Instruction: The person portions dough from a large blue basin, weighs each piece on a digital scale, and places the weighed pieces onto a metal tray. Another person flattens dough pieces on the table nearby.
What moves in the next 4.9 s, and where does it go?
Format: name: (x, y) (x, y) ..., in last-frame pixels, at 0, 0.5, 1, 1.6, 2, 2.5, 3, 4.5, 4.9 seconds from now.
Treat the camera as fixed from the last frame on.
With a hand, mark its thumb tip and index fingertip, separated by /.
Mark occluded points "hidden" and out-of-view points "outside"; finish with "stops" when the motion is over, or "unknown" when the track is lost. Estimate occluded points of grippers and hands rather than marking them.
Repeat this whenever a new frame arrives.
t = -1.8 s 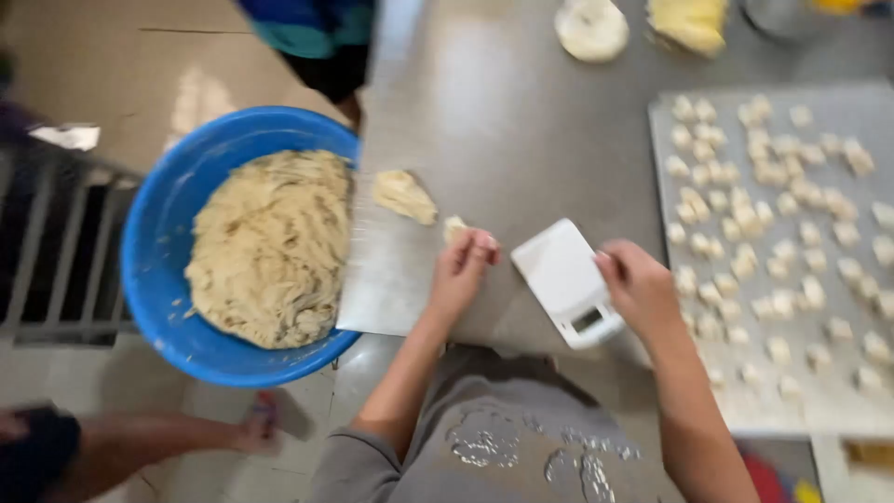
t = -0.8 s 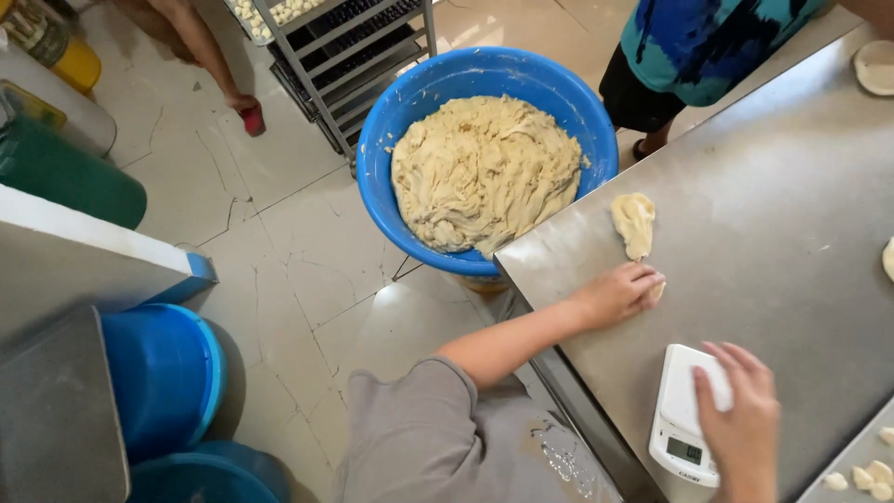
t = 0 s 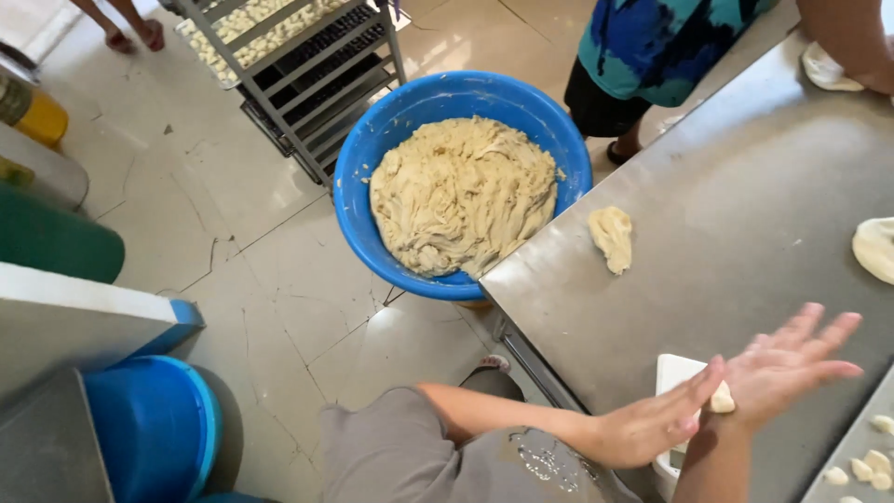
white digital scale: (684, 412) (684, 412) (684, 412) (684, 412) (684, 412) (684, 412) (692, 405) (708, 321) (708, 321)
rolled dough piece: (721, 397) (720, 388) (645, 362) (648, 325) (623, 261) (627, 301) hidden (625, 309) (614, 295)
small dough ball: hidden hidden hidden hidden (715, 348) (704, 388) (726, 304) stops
left hand: (696, 425)/(720, 367) (691, 415)/(715, 362) (646, 363)/(644, 377) (640, 316)/(609, 325) (650, 247)/(677, 250) (649, 300)/(628, 311) (653, 326)/(668, 338) (634, 295)/(619, 320) (630, 273)/(618, 306)
right hand: (852, 375)/(855, 314) (823, 385)/(814, 325) (645, 370)/(667, 345) (643, 329)/(646, 327) (704, 344)/(716, 330) (698, 377)/(717, 367) (693, 399)/(736, 384) (695, 318)/(699, 310) (764, 318)/(765, 313)

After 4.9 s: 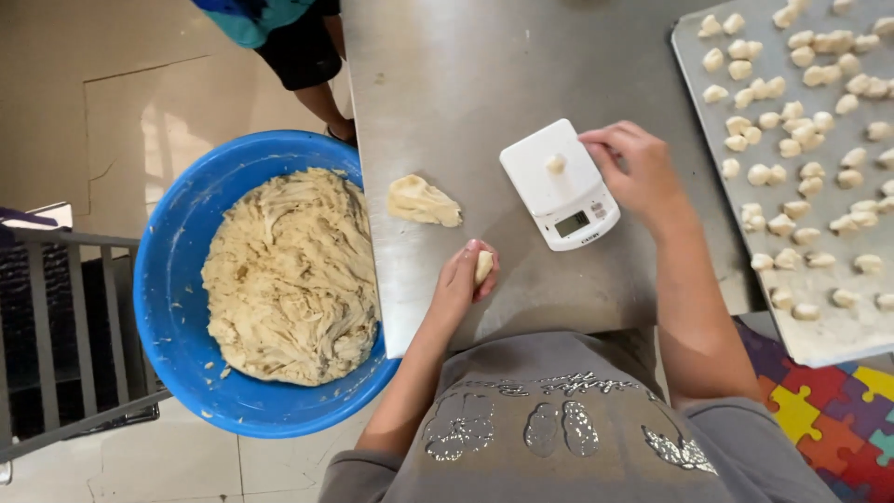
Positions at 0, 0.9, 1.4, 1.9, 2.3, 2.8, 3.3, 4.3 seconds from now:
rolled dough piece: (483, 265) (521, 249) (496, 259) (491, 247) (521, 262) (534, 262) (491, 252) (455, 292)
small dough ball: (555, 163) (661, 146) (744, 132) hidden hidden hidden hidden hidden
left hand: (471, 237)/(497, 267) (520, 241)/(520, 274) (492, 237)/(516, 203) (480, 227)/(500, 261) (530, 260)/(511, 285) (547, 302)/(545, 249) (495, 259)/(490, 216) (454, 274)/(468, 267)
right hand: (586, 146)/(582, 140) (529, 249)/(523, 244) (752, 133)/(736, 116) unknown

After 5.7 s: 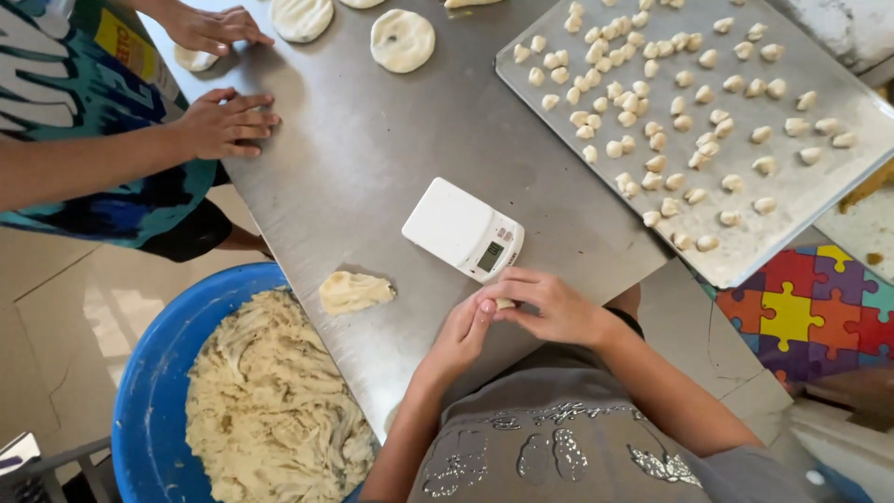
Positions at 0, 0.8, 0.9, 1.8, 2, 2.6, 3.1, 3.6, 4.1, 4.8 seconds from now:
rolled dough piece: (500, 303) (422, 334) (431, 335) (431, 332) (434, 372) (380, 407) (429, 333) (435, 311) (421, 375) (393, 376)
small dough ball: hidden hidden hidden (474, 198) (444, 227) (444, 227) hidden hidden hidden hidden
small dough ball: hidden hidden hidden hidden hidden hidden hidden hidden (479, 274) (438, 242)
left hand: (489, 299)/(506, 306) (427, 340)/(397, 301) (424, 326)/(421, 297) (434, 333)/(436, 329) (414, 356)/(416, 343) (362, 405)/(397, 400) (409, 328)/(446, 320) (446, 300)/(462, 300) (410, 361)/(430, 375) (381, 367)/(393, 359)
right hand: (490, 314)/(476, 297) (470, 220)/(455, 200) (456, 241)/(446, 230) (465, 221)/(476, 204) (476, 229)/(457, 210) (456, 191)/(438, 184) (443, 296)/(439, 288) (458, 303)/(433, 294) (470, 279)/(461, 274) (466, 229)/(445, 202)

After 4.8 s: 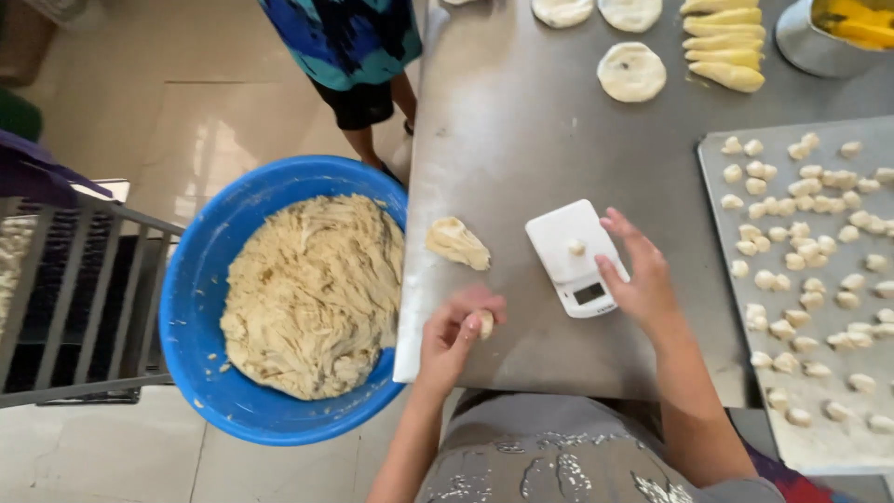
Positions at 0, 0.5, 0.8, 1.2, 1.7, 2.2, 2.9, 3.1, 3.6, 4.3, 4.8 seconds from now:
rolled dough piece: (482, 323) (474, 292) (518, 320) (576, 309) (549, 307) (522, 304) (588, 302) (601, 302) (556, 306) (492, 313) (579, 298)
small dough ball: (576, 247) (572, 242) (730, 294) hidden hidden hidden hidden hidden hidden hidden hidden
small dough ball: hidden hidden hidden hidden (619, 260) (578, 249) hidden hidden hidden hidden hidden
small dough ball: hidden hidden hidden hidden hidden hidden hidden hidden (599, 256) (582, 245) hidden
left hand: (482, 308)/(487, 311) (473, 286)/(481, 307) (516, 310)/(524, 336) (580, 313)/(579, 323) (612, 376)/(604, 380) (522, 306)/(522, 302) (586, 302)/(597, 283) (596, 300)/(603, 308) (562, 340)/(565, 366) (494, 312)/(497, 280) (571, 290)/(567, 312)
right hand: (607, 253)/(609, 219) (566, 251)/(566, 241) (727, 283)/(716, 276) (583, 326)/(580, 297) (618, 266)/(628, 251) (658, 235)/(652, 217) (810, 226)/(823, 218) (618, 312)/(622, 283) (585, 274)/(595, 258) (631, 248)/(620, 228) (569, 301)/(567, 284)

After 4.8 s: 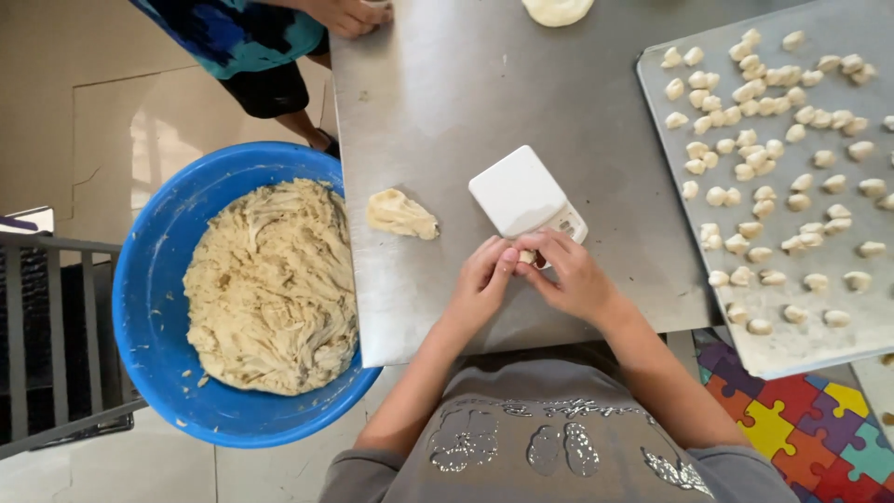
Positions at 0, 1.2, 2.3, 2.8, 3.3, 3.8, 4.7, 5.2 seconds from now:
rolled dough piece: (525, 256) (469, 305) hidden hidden hidden hidden hidden hidden
rolled dough piece: hidden hidden hidden hidden (442, 236) (466, 243) (502, 253) (523, 242)
small ragged dough lump: hidden hidden hidden hidden hidden hidden (490, 283) (450, 261)
left hand: (513, 250)/(514, 272) (468, 313)/(469, 302) (401, 296)/(407, 273) (397, 205)/(396, 201) (392, 242)/(430, 203) (455, 223)/(514, 208) (474, 264)/(480, 291) (444, 237)/(426, 252)
right hand: (516, 260)/(512, 242) (498, 255)/(514, 246) (431, 221)/(410, 199) (413, 250)/(410, 236) (469, 294)/(461, 238) (472, 299)/(471, 231) (479, 231)/(493, 239) (552, 232)/(541, 173)

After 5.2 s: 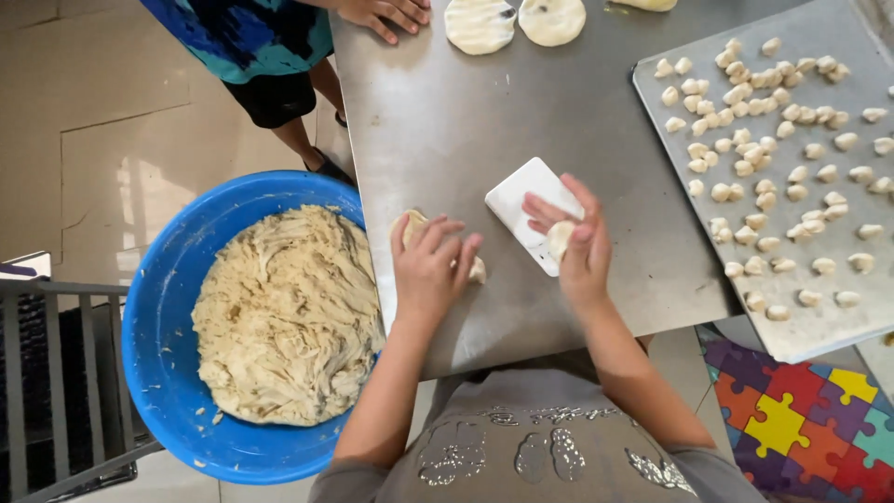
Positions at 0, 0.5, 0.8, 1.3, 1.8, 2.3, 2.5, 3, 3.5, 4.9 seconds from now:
white digital scale: (545, 215) (545, 215) (545, 215) (545, 215) (545, 215) (545, 215) (538, 211) (612, 239) (623, 240) (623, 240)
rolled dough piece: (562, 240) (568, 239) (536, 246) (569, 203) (546, 227) (570, 249) (521, 223) (563, 262) hidden (626, 263)
left hand: (478, 244)/(460, 260) (535, 241)/(535, 192) (476, 204)/(460, 157) (560, 214)/(533, 168) (538, 224)/(543, 211) (566, 255)/(570, 257) (521, 220)/(530, 240) (564, 254)/(560, 279) (614, 333)/(602, 346) (633, 272)/(631, 276)
right hand: (594, 228)/(571, 175) (561, 200)/(569, 107) (561, 239)/(521, 180) (593, 191)/(557, 150) (533, 254)/(544, 207) (573, 257)/(577, 230) (521, 245)/(525, 196) (585, 255)/(600, 223) (643, 251)/(652, 235) (796, 182)/outside

